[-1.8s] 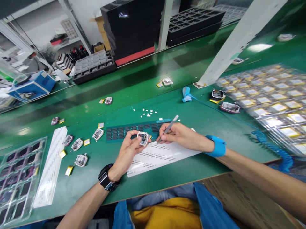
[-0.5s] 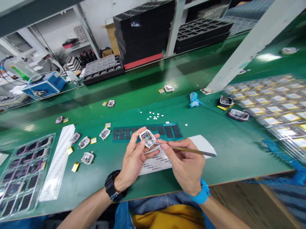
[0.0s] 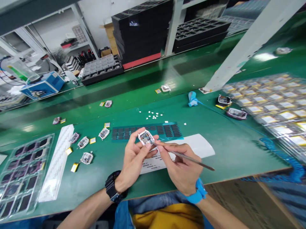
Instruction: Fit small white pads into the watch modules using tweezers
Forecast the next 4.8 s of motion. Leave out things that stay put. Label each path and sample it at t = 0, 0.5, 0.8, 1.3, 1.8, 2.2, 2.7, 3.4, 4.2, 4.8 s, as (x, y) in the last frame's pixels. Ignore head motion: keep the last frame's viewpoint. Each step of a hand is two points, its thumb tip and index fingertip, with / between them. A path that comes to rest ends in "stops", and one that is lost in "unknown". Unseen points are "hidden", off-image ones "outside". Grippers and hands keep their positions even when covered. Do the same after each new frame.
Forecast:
metal tweezers: (185, 156) (167, 118) (168, 119) (168, 118) (167, 118) (168, 113) (160, 122) (159, 127) (164, 124) (172, 127)
white watch module with battery: (147, 139) (127, 124) (134, 125) (136, 124) (138, 123) (135, 124) (141, 133) stops
left hand: (150, 141)/(144, 130) (133, 125)/(126, 118) (138, 127)/(133, 121) (138, 127)/(134, 123) (139, 127)/(134, 123) (138, 127)/(133, 120) (142, 132)/(143, 127) (142, 133)/(144, 127) (146, 138)/(143, 127) (149, 142)/(143, 126)
right hand: (159, 147)/(163, 150) (155, 124)/(159, 124) (155, 124)/(158, 125) (156, 124)/(159, 125) (155, 123)/(159, 126) (157, 121)/(162, 121) (147, 130)/(148, 134) (147, 134)/(147, 138) (150, 133)/(151, 134) (153, 136)/(155, 136)

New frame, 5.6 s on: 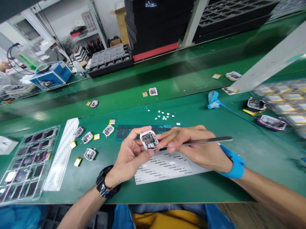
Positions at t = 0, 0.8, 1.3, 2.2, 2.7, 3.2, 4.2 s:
metal tweezers: (195, 142) (187, 115) (182, 118) (194, 107) (170, 145) (170, 147) (170, 152)
white watch module with battery: (149, 140) (113, 98) (110, 101) stops
purple-edged watch module with battery: (94, 104) (94, 104) (85, 103) (164, 153) (157, 153) (157, 144) (154, 145)
left hand: (157, 150)/(152, 129) (118, 97)/(112, 91) (88, 100)/(84, 100) (154, 136)/(138, 117) (166, 157)/(149, 129) (157, 138)/(153, 135) (156, 141)/(153, 138)
right hand: (167, 147)/(170, 153) (166, 119)/(167, 123) (165, 121)/(163, 125) (176, 112)/(170, 114) (153, 146)/(148, 144) (159, 136)/(156, 134) (165, 140)/(155, 144)

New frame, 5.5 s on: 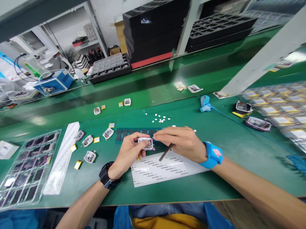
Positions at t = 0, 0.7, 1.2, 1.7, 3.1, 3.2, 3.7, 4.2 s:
metal tweezers: (167, 151) (165, 142) (169, 134) (166, 137) (182, 140) (181, 141) (178, 140) (196, 141)
purple-edged watch module with battery: (146, 143) (148, 143) (149, 143) (148, 147) (152, 145) stops
right hand: (163, 135)/(155, 141) (154, 138)/(151, 141) (151, 139)/(150, 138) (153, 142)/(154, 145) (168, 152)/(171, 149) (169, 152)/(172, 150) (167, 152)/(171, 148) (176, 141)/(181, 142)

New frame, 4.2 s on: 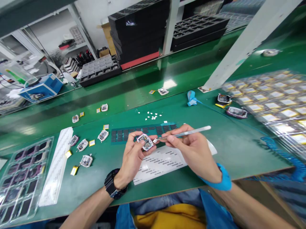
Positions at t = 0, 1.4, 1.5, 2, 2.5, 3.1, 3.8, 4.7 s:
metal tweezers: (184, 134) (160, 122) (158, 122) (158, 120) (165, 124) (164, 128) (163, 130) (167, 120)
purple-edged watch module with battery: (145, 142) (134, 132) (133, 131) (134, 130) (145, 135) (145, 135) (144, 133) (142, 134)
left hand: (146, 138)/(141, 133) (138, 131)/(132, 126) (138, 131)/(132, 126) (138, 130)/(132, 125) (143, 131)/(147, 127) (144, 132)/(148, 128) (150, 141)/(149, 128) (150, 140)/(146, 128)
right hand: (167, 135)/(171, 136) (150, 128)/(152, 127) (149, 129)/(150, 129) (147, 129)/(153, 128) (151, 133)/(154, 133) (151, 136)/(152, 140) (151, 136)/(151, 140) (155, 131)/(158, 128)

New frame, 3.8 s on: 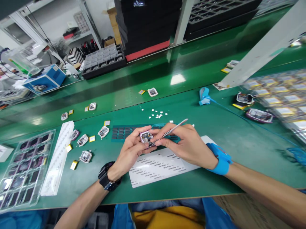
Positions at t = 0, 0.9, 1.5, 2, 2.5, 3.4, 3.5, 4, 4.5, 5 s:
metal tweezers: (169, 132) (175, 122) (175, 112) (173, 113) (176, 105) (162, 151) (162, 152) (163, 120) (166, 147) (163, 146)
purple-edged watch module with battery: (146, 137) (143, 139) (100, 101) stops
white watch module with battery: (93, 106) (93, 106) (87, 104) (97, 105) (124, 129) (148, 145) (147, 145) (145, 142) (145, 143) (147, 141)
left hand: (152, 143)/(152, 127) (153, 142)/(149, 127) (94, 103)/(89, 101) (98, 105)/(88, 96) (131, 125)/(128, 122) (149, 142)/(149, 139) (147, 142)/(148, 139) (147, 141)/(146, 136) (149, 140)/(147, 136) (150, 138)/(151, 134)
right hand: (153, 138)/(154, 142) (159, 133)/(162, 129) (158, 121)/(163, 119) (158, 122)/(162, 120) (165, 113)/(162, 115) (154, 137)/(149, 140) (155, 138)/(151, 142) (165, 120)/(158, 121) (158, 133)/(152, 137) (153, 135)/(148, 138)

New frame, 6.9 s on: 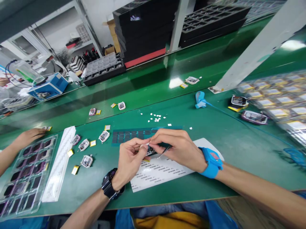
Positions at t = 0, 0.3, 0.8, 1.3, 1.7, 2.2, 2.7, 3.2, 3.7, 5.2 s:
metal tweezers: (165, 151) (186, 123) (180, 127) (178, 125) (177, 125) (171, 117) (162, 128) (161, 131) stops
white watch module with battery: (149, 149) (141, 136) (137, 128) (137, 130) (136, 130) (135, 131) (140, 142) (142, 142) (142, 141) (145, 142)
left hand: (151, 143)/(152, 142) (140, 137)/(141, 131) (138, 125)/(137, 127) (138, 129)/(138, 128) (137, 130)/(138, 127) (138, 130)/(138, 128) (145, 137)/(144, 132) (143, 136)/(145, 132) (142, 137)/(146, 132) (145, 141)/(149, 132)
right hand: (151, 142)/(150, 147) (174, 114)/(164, 136) (166, 135)/(168, 134) (165, 132)/(168, 133) (165, 135)/(170, 134) (155, 131)/(163, 128) (145, 138)/(149, 140) (146, 139)/(148, 144) (145, 141)/(148, 145) (147, 139)/(150, 144)

